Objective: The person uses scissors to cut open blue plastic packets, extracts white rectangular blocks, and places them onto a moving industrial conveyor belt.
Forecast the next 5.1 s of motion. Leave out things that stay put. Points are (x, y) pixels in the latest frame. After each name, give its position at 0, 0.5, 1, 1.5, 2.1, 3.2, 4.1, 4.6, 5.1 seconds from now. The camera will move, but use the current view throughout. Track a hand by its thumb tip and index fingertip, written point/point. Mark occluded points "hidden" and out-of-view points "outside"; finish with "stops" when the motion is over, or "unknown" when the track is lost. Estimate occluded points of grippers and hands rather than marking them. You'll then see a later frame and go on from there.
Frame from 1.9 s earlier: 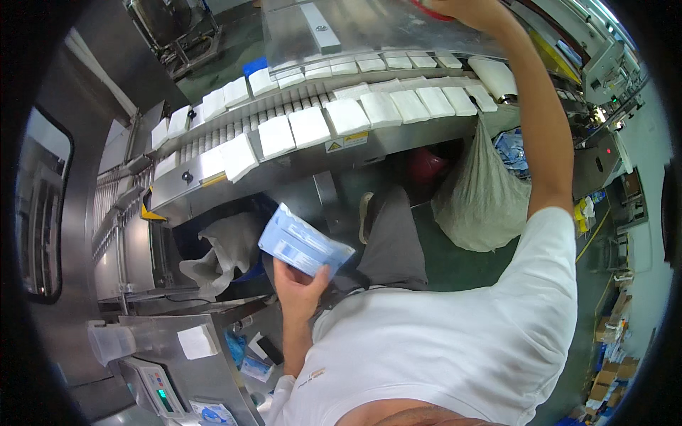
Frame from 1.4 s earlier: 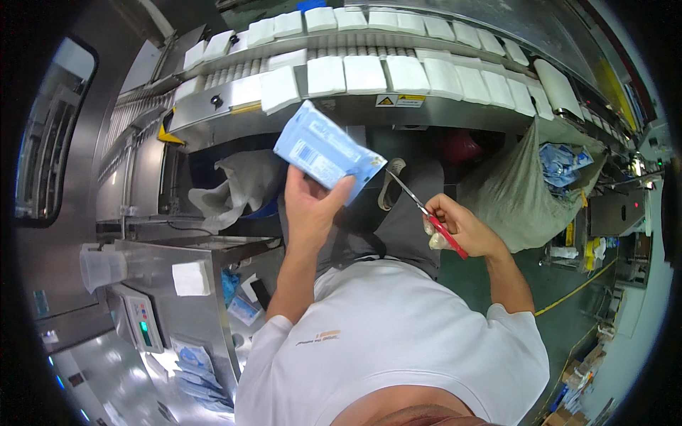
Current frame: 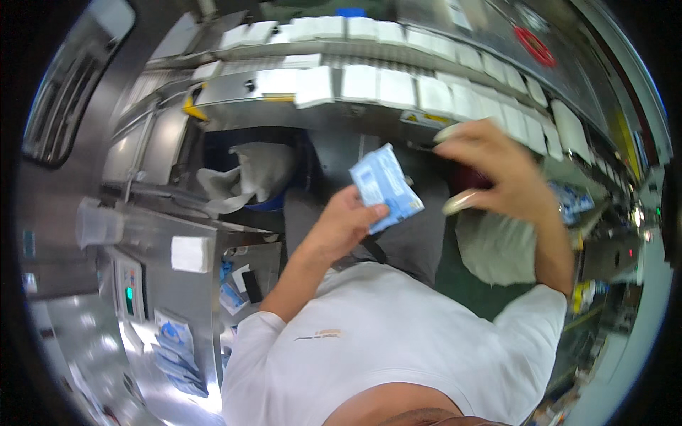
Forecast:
blue plastic packet: (386, 187) (418, 211) (387, 192) (420, 196) (426, 204) (409, 227) (401, 234) (412, 245) (420, 252)
white block of folded wipes: hidden hidden hidden (435, 191) (445, 194) (482, 169) (483, 194) (488, 206) (488, 194)
left hand: (388, 208)/(391, 187) (393, 215)/(390, 167) (353, 133)/(359, 138) (429, 165)/(421, 159) (418, 165)/(414, 164) (456, 194)/(456, 170) (448, 212)/(462, 187) (463, 221)/(470, 204) (458, 217)/(463, 193)
right hand: (459, 194)/(451, 152) (444, 210)/(441, 202) (433, 231)/(438, 226) (447, 206)/(455, 182) (463, 199)/(463, 192) (501, 181)/(493, 171) (496, 214)/(507, 212) (498, 226)/(511, 229) (516, 231)/(530, 182)

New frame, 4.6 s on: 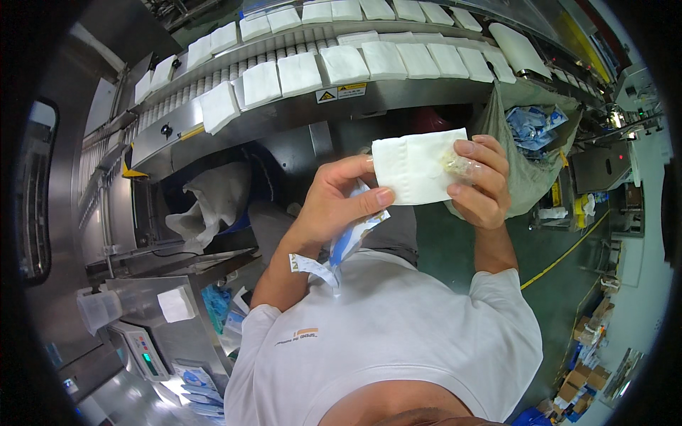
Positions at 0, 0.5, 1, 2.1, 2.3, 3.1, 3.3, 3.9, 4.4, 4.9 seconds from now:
blue plastic packet: (346, 240) (364, 239) (377, 208) hidden hidden hidden hidden hidden hidden hidden
white block of folded wipes: (420, 167) (417, 152) (388, 144) (384, 166) (379, 172) (375, 172) (383, 172) (379, 172) (383, 178) (382, 186)
left hand: (393, 195)/(399, 172) (392, 189)/(390, 160) (377, 153)/(374, 144) (337, 170)/(376, 178) (330, 174)/(370, 186) (353, 209)/(345, 156) (351, 207)/(353, 158) (336, 181)/(351, 156) (351, 166)/(376, 153) (369, 194)/(368, 177)
right hand: (442, 183)/(455, 185) (464, 184)/(466, 120) (386, 238)/(382, 193) (416, 151)/(402, 120) (412, 152)/(397, 123) (416, 178)/(416, 173) (422, 173)/(422, 168) (438, 179)/(444, 151) (369, 223)/(371, 124) (386, 200)/(372, 142)

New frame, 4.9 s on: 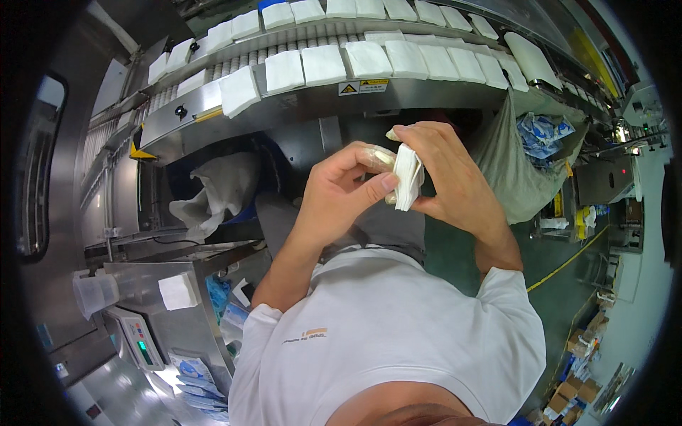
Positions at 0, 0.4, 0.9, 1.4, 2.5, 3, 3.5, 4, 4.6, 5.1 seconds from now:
white block of folded wipes: (407, 177) (407, 178) (392, 176) (419, 176) (388, 190) (391, 194) (388, 190) (382, 194) (382, 187) (379, 187)
left hand: (395, 183)/(394, 167) (395, 181)/(394, 170) (372, 174)/(374, 165) (333, 158)/(348, 161) (375, 215)/(377, 170) (392, 218)/(387, 177) (391, 210)/(387, 176) (380, 199)/(372, 169) (383, 186)/(371, 159) (382, 182)/(367, 161)
right hand: (407, 192)/(402, 132) (409, 194)/(401, 134) (402, 209)/(403, 135) (429, 164)/(401, 147) (407, 210)/(407, 180) (408, 212)/(409, 186) (409, 211)/(429, 182) (410, 206)/(414, 169) (416, 196)/(422, 172) (410, 197)/(425, 160)

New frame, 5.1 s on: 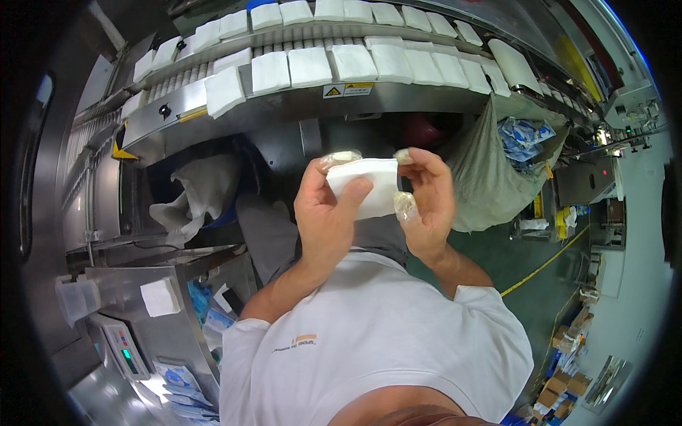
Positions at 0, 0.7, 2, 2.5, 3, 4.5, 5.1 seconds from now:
white block of folded wipes: (364, 187) (359, 181) (379, 171) (465, 43) hidden hidden hidden
blue plastic packet: (177, 376) (177, 376) (177, 376) (177, 376) (177, 376) (177, 376) (159, 327)
left hand: (368, 183)/(352, 162) (356, 173)/(343, 155) (365, 177)/(361, 157) (359, 158)/(347, 136) (319, 184)/(310, 168) (225, 359)/(184, 361) (145, 348)/(147, 352)
right hand: (395, 197)/(409, 160) (380, 198)/(381, 169) (396, 174)/(389, 161) (478, 41)/(474, 38) (463, 35)/(463, 29) (286, 221)/(278, 217) (283, 244)/(270, 231)

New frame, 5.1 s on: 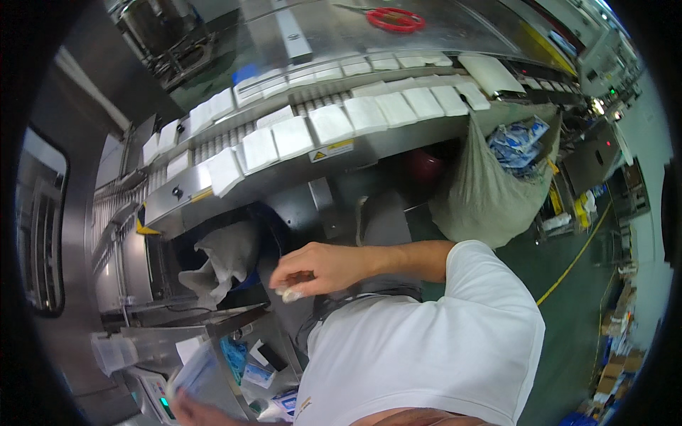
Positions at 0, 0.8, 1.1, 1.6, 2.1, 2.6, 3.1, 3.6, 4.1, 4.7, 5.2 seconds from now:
red-handled scissors: (388, 18) (388, 18) (388, 18) outside (380, 245) (397, 242) (411, 25) stops
blue plastic packet: (194, 373) (315, 242) (304, 245) (282, 217) (251, 208) (257, 206) (315, 216) (333, 213) (364, 236) (363, 243) (338, 241)
white block of folded wipes: hidden hidden hidden hidden hidden hidden hidden hidden hidden (369, 230) (353, 238)
left hand: (181, 391)/(183, 395) (327, 268)/(318, 244) (325, 274)/(300, 241) (313, 244)/(279, 215) (287, 229)/(249, 210) (293, 228)/(257, 209) (346, 251)/(312, 214) (361, 254)/(336, 214) (379, 283)/(353, 225) (333, 213)/(339, 212) (318, 220)/(324, 213)
right hand: (293, 298)/(281, 288) (346, 244)/(338, 240) (396, 5)/outside outside (381, 272)/(371, 243) (398, 249)/(396, 231) (417, 23)/(417, 17) (380, 245)/(372, 245) (392, 244)/(391, 237) (401, 254)/(405, 253) (409, 257)/(410, 226)

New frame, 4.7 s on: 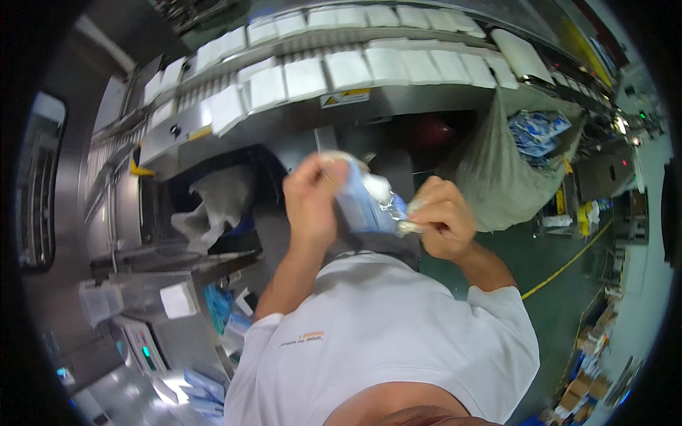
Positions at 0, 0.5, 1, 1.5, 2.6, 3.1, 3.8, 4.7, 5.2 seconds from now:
blue plastic packet: (368, 200) (338, 196) (360, 184) (356, 216) (341, 212) (316, 236) (378, 184) hidden hidden
white block of folded wipes: (376, 187) (359, 193) (374, 175) (412, 113) (390, 113) hidden hidden hidden hidden
blue plastic packet: (204, 384) (204, 384) (204, 384) (204, 384) (204, 384) (204, 384) (204, 384) (204, 384) (186, 369)
left hand: (338, 163)/(346, 163) (322, 167)/(329, 161) (340, 167)/(339, 158) (354, 160)/(362, 157) (350, 137)/(357, 147) (316, 178)/(319, 181) (367, 137)/(361, 131) (191, 343)/(181, 354) (189, 368)/(180, 374)
right hand: (407, 219)/(412, 219) (417, 223)/(422, 190) (383, 181)/(382, 166) (455, 113)/(443, 106) (408, 108)/(398, 112) (444, 14)/(446, 13) (395, 194)/(387, 173) (439, 112)/(436, 107) (324, 190)/(315, 186)

